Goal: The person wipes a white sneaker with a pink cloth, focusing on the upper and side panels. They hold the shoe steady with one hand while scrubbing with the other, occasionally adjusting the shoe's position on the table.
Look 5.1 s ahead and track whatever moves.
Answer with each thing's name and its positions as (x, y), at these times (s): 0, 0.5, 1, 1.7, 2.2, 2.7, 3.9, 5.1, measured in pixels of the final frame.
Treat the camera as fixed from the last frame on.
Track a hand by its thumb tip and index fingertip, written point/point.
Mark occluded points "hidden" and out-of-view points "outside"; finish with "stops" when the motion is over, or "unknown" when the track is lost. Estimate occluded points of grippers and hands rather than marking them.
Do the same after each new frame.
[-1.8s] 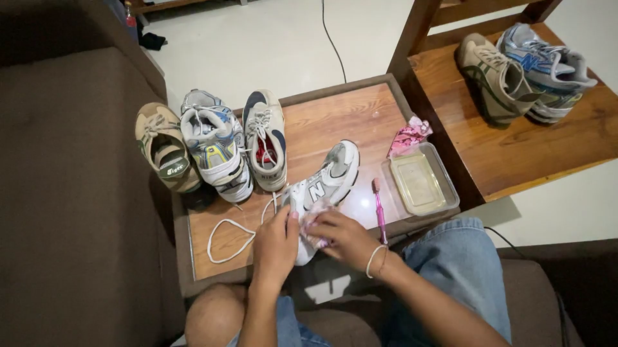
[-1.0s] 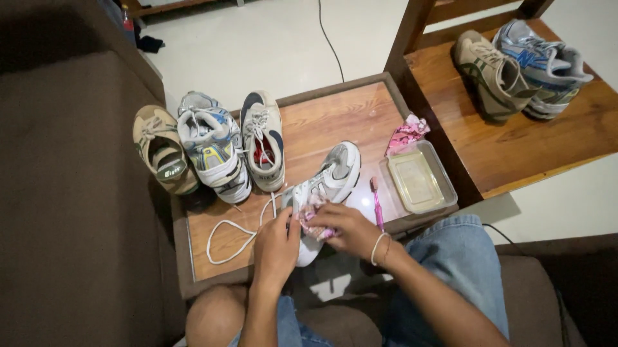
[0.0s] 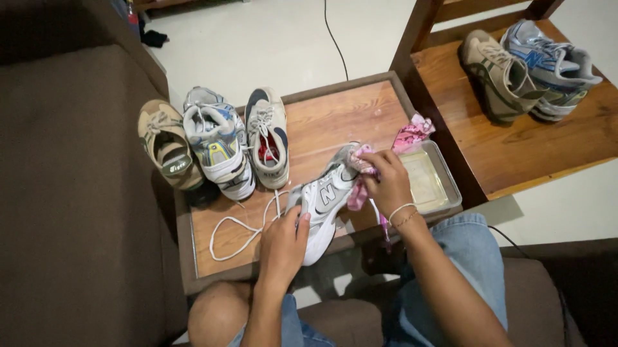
pink patterned cloth: (361, 172) (342, 191) (319, 224) (326, 227) (317, 221) (323, 219) (326, 190) (329, 165)
left hand: (308, 216)/(301, 210) (307, 214)/(301, 210) (299, 216)/(297, 208) (296, 210)/(295, 207) (296, 210)/(294, 206) (298, 212)/(297, 207) (299, 214)/(297, 208) (293, 211)/(295, 208)
right hand: (363, 176)/(359, 158) (346, 198)/(340, 184) (321, 244)/(311, 229) (327, 247)/(317, 236) (326, 242)/(315, 232) (331, 226)/(325, 217) (324, 219)/(313, 217) (350, 188)/(338, 180)

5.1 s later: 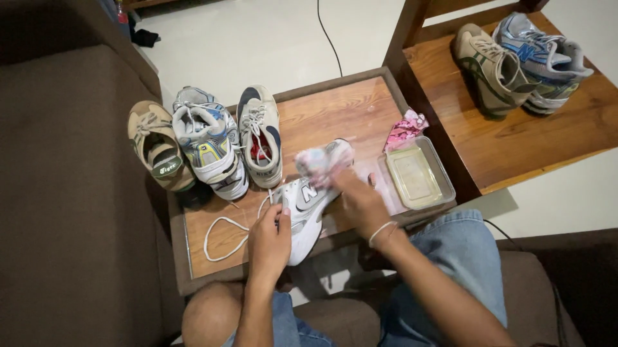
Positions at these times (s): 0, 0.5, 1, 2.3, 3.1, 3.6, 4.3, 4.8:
pink patterned cloth: (321, 164) (346, 155) (387, 142) (330, 165) (318, 190) (313, 202) (312, 196) (338, 174)
right hand: (341, 186)/(329, 178) (362, 171)/(346, 160) (409, 149)/(397, 144) (332, 186)/(322, 180) (331, 198)/(321, 190) (315, 220)/(306, 219) (327, 203)/(318, 196) (353, 175)/(344, 167)

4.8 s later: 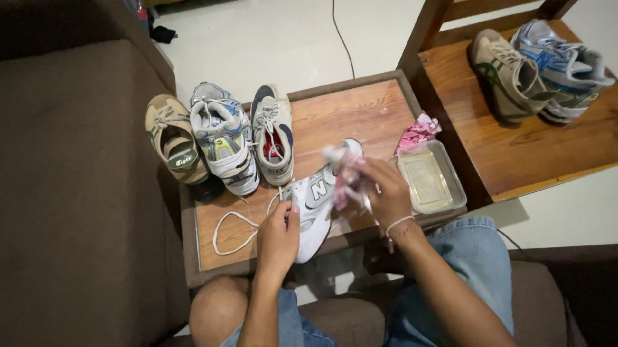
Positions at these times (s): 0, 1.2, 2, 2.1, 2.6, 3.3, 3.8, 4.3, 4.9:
pink patterned cloth: (348, 174) (317, 206) (349, 166) (364, 145) (347, 168) (335, 180) (319, 200) (301, 195) (323, 189)
right hand: (362, 176)/(354, 167) (324, 221)/(311, 221) (364, 170)/(353, 158) (373, 164)/(365, 152) (362, 175)/(352, 169) (338, 197)/(330, 194) (322, 215)/(315, 212) (318, 216)/(309, 210) (318, 209)/(311, 202)

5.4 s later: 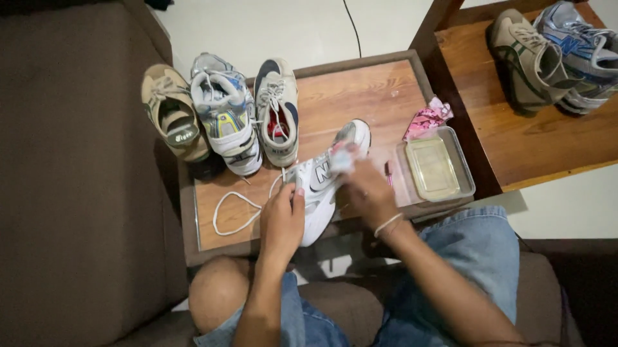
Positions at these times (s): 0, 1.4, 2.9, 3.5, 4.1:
pink patterned cloth: (343, 159) (354, 156) (317, 184) (347, 167) (320, 197)
right hand: (343, 174)/(337, 172) (378, 155)/(369, 149) (323, 206)/(315, 205) (365, 164)/(361, 156) (324, 221)/(313, 220)

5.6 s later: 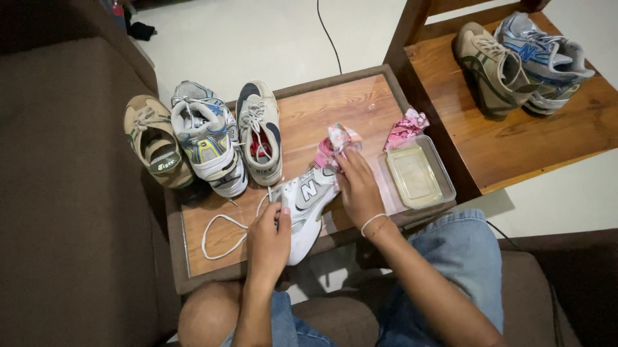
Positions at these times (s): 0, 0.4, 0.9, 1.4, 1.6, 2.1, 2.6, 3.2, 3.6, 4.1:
pink patterned cloth: (337, 146) (303, 196) (296, 201) (324, 179) (314, 202) (309, 193) (341, 162) (308, 191) (326, 175) (342, 164)
left hand: (285, 210)/(286, 207) (281, 211)/(283, 209) (281, 214)/(284, 215) (283, 214)/(284, 212) (280, 212)/(282, 209) (282, 214)/(283, 212) (283, 214)/(284, 212) (293, 226)/(273, 213) (298, 224)/(285, 221) (285, 213)/(272, 196)
right hand: (340, 174)/(336, 156) (320, 228)/(304, 224) (324, 225)/(313, 214) (336, 206)/(321, 201) (321, 231)/(308, 228) (324, 213)/(312, 215) (368, 170)/(360, 153) (320, 223)/(314, 213) (340, 202)/(327, 193) (345, 185)/(338, 175)

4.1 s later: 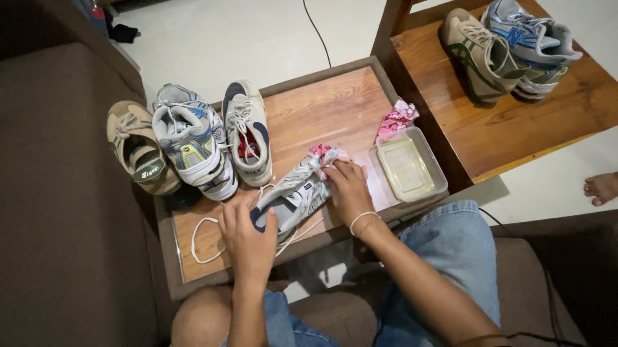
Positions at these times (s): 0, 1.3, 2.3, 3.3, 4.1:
pink patterned cloth: (327, 159) (300, 179) (324, 165) (303, 164) (294, 176)
left hand: (270, 213)/(256, 196) (265, 234)/(266, 217) (286, 228)/(268, 217) (267, 210)/(267, 235) (262, 207)/(259, 235)
right hand: (332, 180)/(323, 171) (311, 173)/(294, 174) (331, 189)/(325, 177) (331, 188)/(320, 172) (320, 184)/(310, 175)

